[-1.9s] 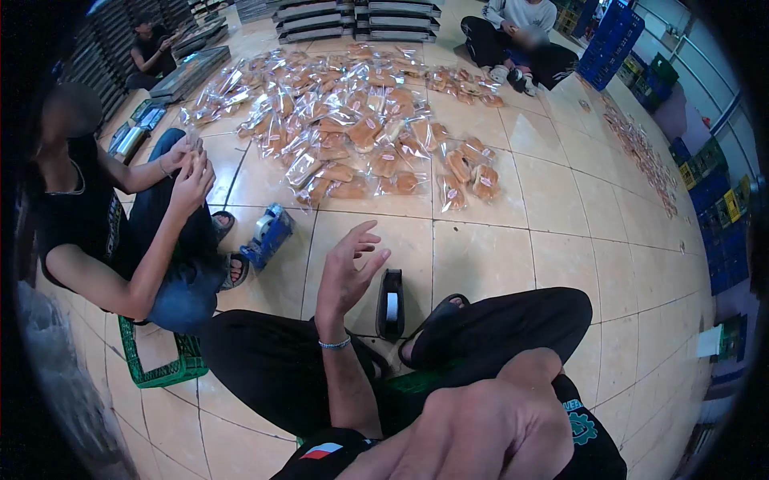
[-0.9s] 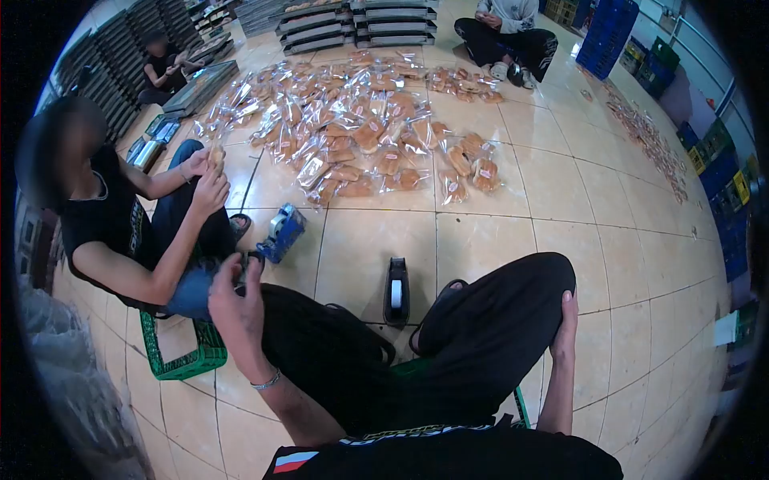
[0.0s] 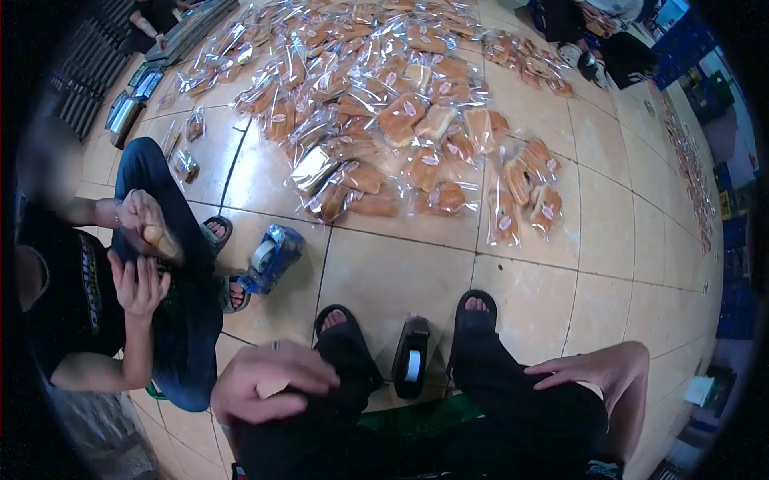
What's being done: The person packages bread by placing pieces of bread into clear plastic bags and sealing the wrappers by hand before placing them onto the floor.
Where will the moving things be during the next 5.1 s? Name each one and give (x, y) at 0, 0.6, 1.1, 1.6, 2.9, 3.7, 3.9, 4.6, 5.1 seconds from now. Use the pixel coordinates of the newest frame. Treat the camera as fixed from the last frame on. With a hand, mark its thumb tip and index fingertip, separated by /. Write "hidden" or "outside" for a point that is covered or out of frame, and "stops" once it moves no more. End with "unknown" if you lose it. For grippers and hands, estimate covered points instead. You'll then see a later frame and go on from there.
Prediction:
bunch of bagged breads: (390, 146) (381, 135) (382, 160) (394, 164) (521, 344) stops
bread in clear labeled bag: hidden hidden hidden hidden (442, 298) (486, 314) (538, 361) (536, 395) (576, 423)
left hand: (302, 402)/(323, 393) (370, 67)/(362, 55) (387, 74)/(376, 81) (398, 115)/(389, 105) (455, 243)/(451, 229) (502, 326)/(486, 286) (538, 363)/(534, 324) (545, 392)/(552, 365) (589, 422)/(590, 384)
right hand: (584, 411)/(541, 366) (390, 78)/(397, 50) (385, 79)/(389, 60) (398, 121)/(402, 99) (469, 283)/(466, 267) (524, 332)/(523, 267) (562, 373)/(587, 330) (586, 374)/(584, 369) (575, 447)/(609, 370)

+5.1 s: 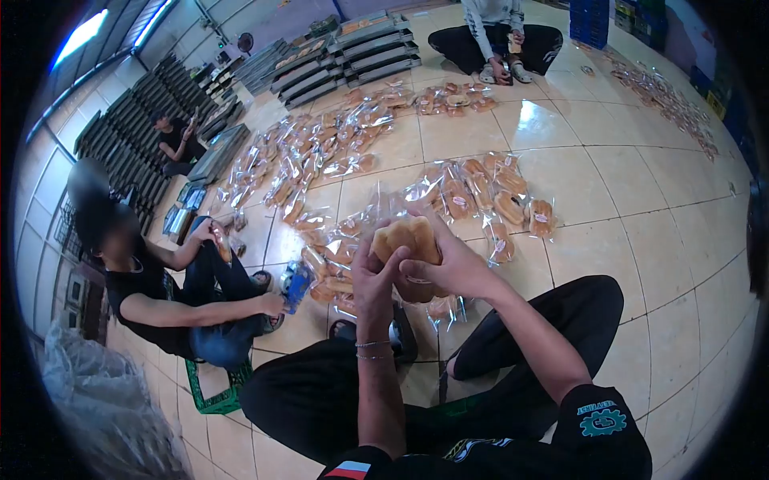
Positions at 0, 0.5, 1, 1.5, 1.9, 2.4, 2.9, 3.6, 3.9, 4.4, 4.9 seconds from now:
bread in clear labeled bag: (408, 254) (405, 242) (388, 253) (412, 271) (412, 276) (424, 283) (422, 285) (406, 265) (403, 290) (362, 307) (269, 308)
left hand: (407, 243)/(389, 215) (394, 232)/(354, 206) (376, 252)/(357, 227) (383, 245)/(380, 233) (386, 247)/(384, 237) (397, 250)/(393, 243) (396, 250)/(393, 246) (405, 256)/(395, 253) (381, 269)/(384, 268) (335, 284)/(330, 277) (272, 300)/(249, 294)
right hand: (402, 265)/(413, 207) (412, 238)/(425, 185) (392, 249)/(393, 204) (410, 238)/(404, 228) (405, 235)/(403, 232) (410, 239)/(411, 233) (408, 249)/(410, 245) (425, 245)/(424, 239) (395, 265)/(405, 260) (350, 306)/(344, 280) (361, 316)/(360, 301)

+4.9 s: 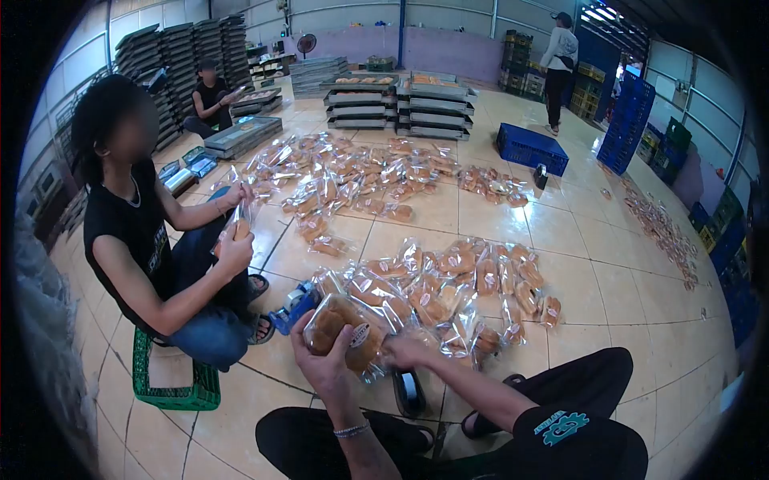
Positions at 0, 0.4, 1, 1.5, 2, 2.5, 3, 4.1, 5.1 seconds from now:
black tape dispenser: (408, 390) (409, 390) (428, 411) stops
bread in clear labeled bag: (342, 332) (357, 331) (404, 330) (409, 323) (394, 327) (445, 344) (459, 340) (493, 354) hidden
left hand: (353, 325)/(316, 308) (363, 324)/(327, 310) (412, 321)/(376, 300) (417, 314)/(382, 293) (404, 318)/(371, 297) (458, 344)/(445, 312) (457, 343)/(455, 319) (473, 355)/(462, 306) (472, 345)/(458, 315)
right hand: (384, 362)/(383, 346) (393, 362)/(392, 349) (434, 385)/(443, 375) (435, 389)/(440, 385) (437, 350)/(442, 347) (458, 327)/(457, 313) (470, 321)/(467, 316) (511, 329)/(508, 327) (483, 335)/(485, 335)

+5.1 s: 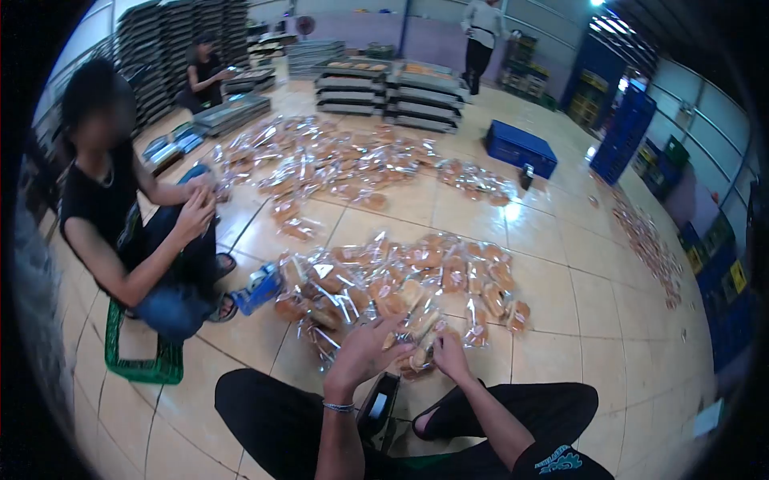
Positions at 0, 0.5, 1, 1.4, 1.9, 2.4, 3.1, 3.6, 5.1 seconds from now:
bread in clear labeled bag: (421, 348) (423, 343) (426, 365) (425, 340) (423, 343) (426, 347) (397, 329) (404, 333) hidden
sealed plastic drink cup: hidden hidden hidden hidden hidden hidden (623, 125) (498, 151) (371, 329)
left hand: (412, 346)/(401, 313) (432, 358)/(424, 320) (398, 316)/(381, 290) (438, 349)/(421, 318) (428, 331)/(423, 313) (440, 338)/(415, 298) (394, 306)/(359, 279) (405, 316)/(382, 293) (400, 348)/(382, 319)
right hand: (438, 335)/(441, 335) (443, 328)/(447, 305) (445, 350)/(443, 346) (450, 328)/(446, 316) (433, 327)/(429, 310) (445, 318)/(441, 309) (613, 144)/(618, 153) (472, 170)/(485, 127) (393, 341)/(398, 331)

